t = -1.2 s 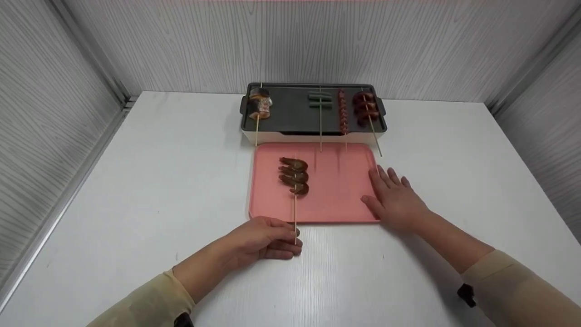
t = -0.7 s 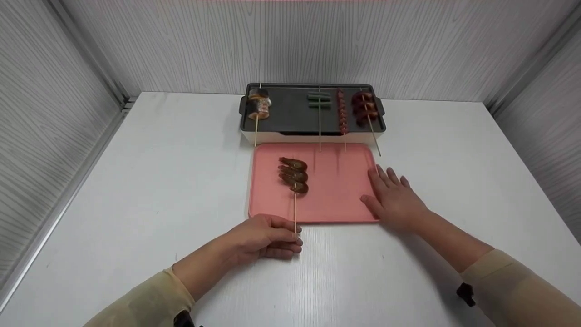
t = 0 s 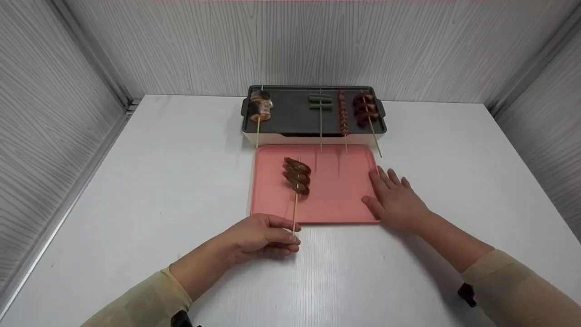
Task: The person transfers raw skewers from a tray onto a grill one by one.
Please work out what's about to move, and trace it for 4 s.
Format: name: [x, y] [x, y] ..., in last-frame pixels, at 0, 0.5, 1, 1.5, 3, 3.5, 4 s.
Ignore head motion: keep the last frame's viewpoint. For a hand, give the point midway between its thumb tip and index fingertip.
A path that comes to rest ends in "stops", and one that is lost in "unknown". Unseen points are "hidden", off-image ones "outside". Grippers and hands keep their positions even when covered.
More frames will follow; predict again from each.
shrimp skewer: [297, 179] [297, 167] [295, 138] [293, 111] stops
left hand: [295, 231] [292, 225] [290, 197] [291, 166] [294, 139] stops

